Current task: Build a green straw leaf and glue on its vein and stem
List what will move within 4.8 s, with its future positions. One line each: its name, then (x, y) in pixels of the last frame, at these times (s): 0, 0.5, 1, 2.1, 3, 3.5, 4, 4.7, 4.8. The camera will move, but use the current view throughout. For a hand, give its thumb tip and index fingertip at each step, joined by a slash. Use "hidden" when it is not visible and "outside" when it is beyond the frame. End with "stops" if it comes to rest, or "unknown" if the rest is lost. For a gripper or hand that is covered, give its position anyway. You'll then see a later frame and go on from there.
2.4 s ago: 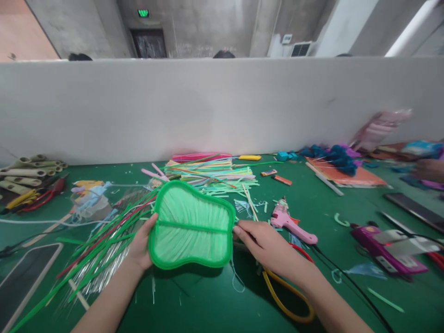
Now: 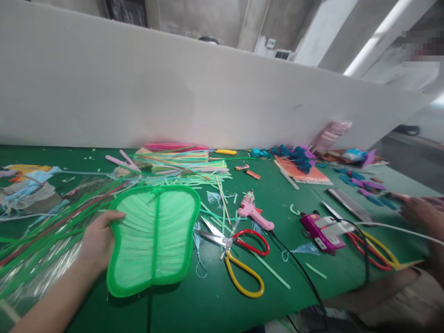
green straw leaf with stem: (155, 239) (161, 239) (171, 238) (189, 247) (168, 240) stops

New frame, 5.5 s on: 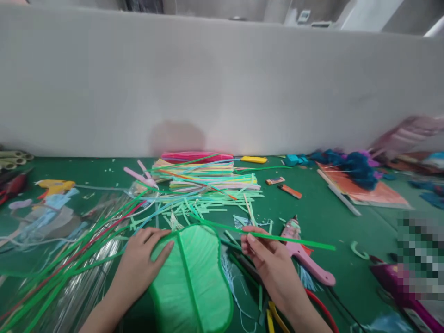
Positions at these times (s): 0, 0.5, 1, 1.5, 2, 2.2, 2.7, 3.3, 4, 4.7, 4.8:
green straw leaf with stem: (190, 277) (190, 289) (187, 302) (187, 306) (187, 306) (187, 306) (187, 306) (187, 306) (186, 301) (189, 306) (188, 300)
long green straw strip: (232, 230) (223, 233) (276, 292) outside outside outside (290, 306) (285, 314) (291, 327) (306, 296) (288, 253)
left hand: (173, 242)/(171, 234) (167, 249)/(165, 242) (196, 320)/(200, 266) unknown
right hand: (249, 234)/(245, 230) (269, 226)/(264, 227) (301, 267)/(285, 279) (313, 325)/(297, 329) outside outside (233, 327)/(231, 331) (232, 332)/(232, 332) outside (257, 323)/(252, 313) (268, 315)/(259, 299)

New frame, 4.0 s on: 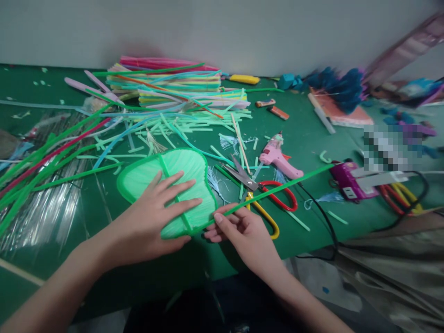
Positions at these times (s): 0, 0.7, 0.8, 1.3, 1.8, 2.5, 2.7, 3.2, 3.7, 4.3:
green straw leaf with stem: (170, 191) (174, 196) (173, 196) (190, 207) (191, 205) (181, 209) (179, 209) (177, 211) (175, 211) (170, 210)
long green straw strip: (267, 194) (286, 166) (276, 133) (191, 151) (233, 123) (260, 116) (252, 124) (248, 131) stops
left hand: (187, 232)/(202, 201) (165, 182)/(160, 161) (157, 170)/(146, 153) (173, 166)/(168, 166) (167, 155)/(166, 149) (163, 161)/(162, 148) (162, 163)/(161, 152) (162, 160)/(164, 153) (161, 158)/(163, 157) (160, 165)/(160, 162)
right hand: (214, 214)/(216, 216) (238, 195)/(234, 193) (248, 189)/(241, 182) (247, 169)/(240, 175) (328, 116)/(309, 114) (373, 85)/(344, 72) (357, 92)/(321, 93) (346, 99)/(310, 101) (336, 100)/(303, 101) (301, 123)/(274, 104)

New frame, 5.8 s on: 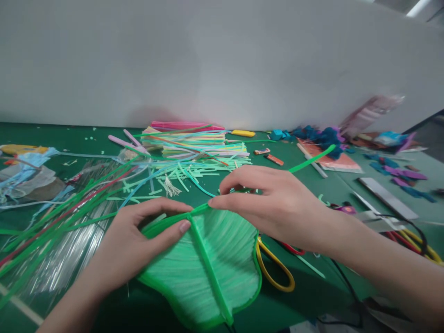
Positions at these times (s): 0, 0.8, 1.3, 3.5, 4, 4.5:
green straw leaf with stem: (207, 266) (207, 264) (207, 266) (153, 173) (185, 184) (195, 178)
long green straw strip: (295, 168) (311, 187) (307, 187) hidden (222, 241) (227, 230)
right hand: (236, 194)/(215, 205) (227, 203)/(210, 200) (220, 202)/(214, 206) unknown

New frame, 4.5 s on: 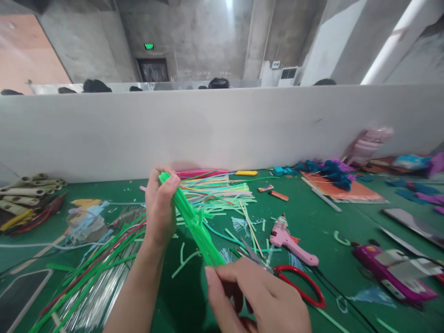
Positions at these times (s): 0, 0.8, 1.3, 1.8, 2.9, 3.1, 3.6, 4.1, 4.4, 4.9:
green straw leaf with stem: (194, 222) (197, 218) (198, 218) (204, 207) (203, 206) (202, 205) (200, 206) (200, 210) (202, 225) (204, 231)
long green straw strip: (214, 257) (220, 247) (225, 253) (239, 217) hidden hidden hidden hidden hidden hidden
left hand: (177, 175)/(173, 176) (180, 174)/(175, 177) (181, 174)/(176, 176) (179, 169)/(180, 169) (184, 191)/(196, 175) (186, 190)/(197, 174) (184, 193)/(197, 175) (187, 202)/(194, 187) (182, 226)/(191, 217) (183, 238)/(198, 227)

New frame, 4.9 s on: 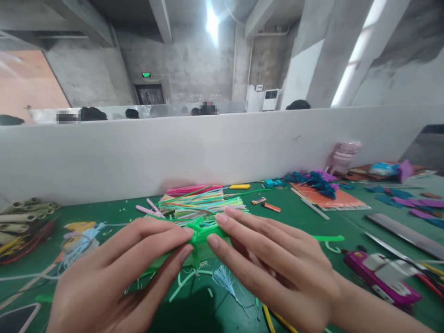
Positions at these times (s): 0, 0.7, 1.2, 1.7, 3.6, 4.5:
green straw leaf with stem: (198, 243) (183, 236) (157, 251) (156, 220) hidden (173, 261)
long green straw strip: (325, 239) (320, 230) (256, 317) (245, 323) stops
pink hot glue gun: (285, 251) (285, 251) (285, 251) (283, 253) (259, 244) (268, 272)
left hand: (181, 251)/(193, 240) (174, 232)/(175, 219) (144, 215)/(132, 212) (133, 203)/(122, 201) unknown
right hand: (231, 258)/(213, 241) (236, 225)/(214, 216) (232, 258)/(222, 248) (290, 258)/(291, 253) (256, 247)/(254, 256) (254, 299)/(256, 311)

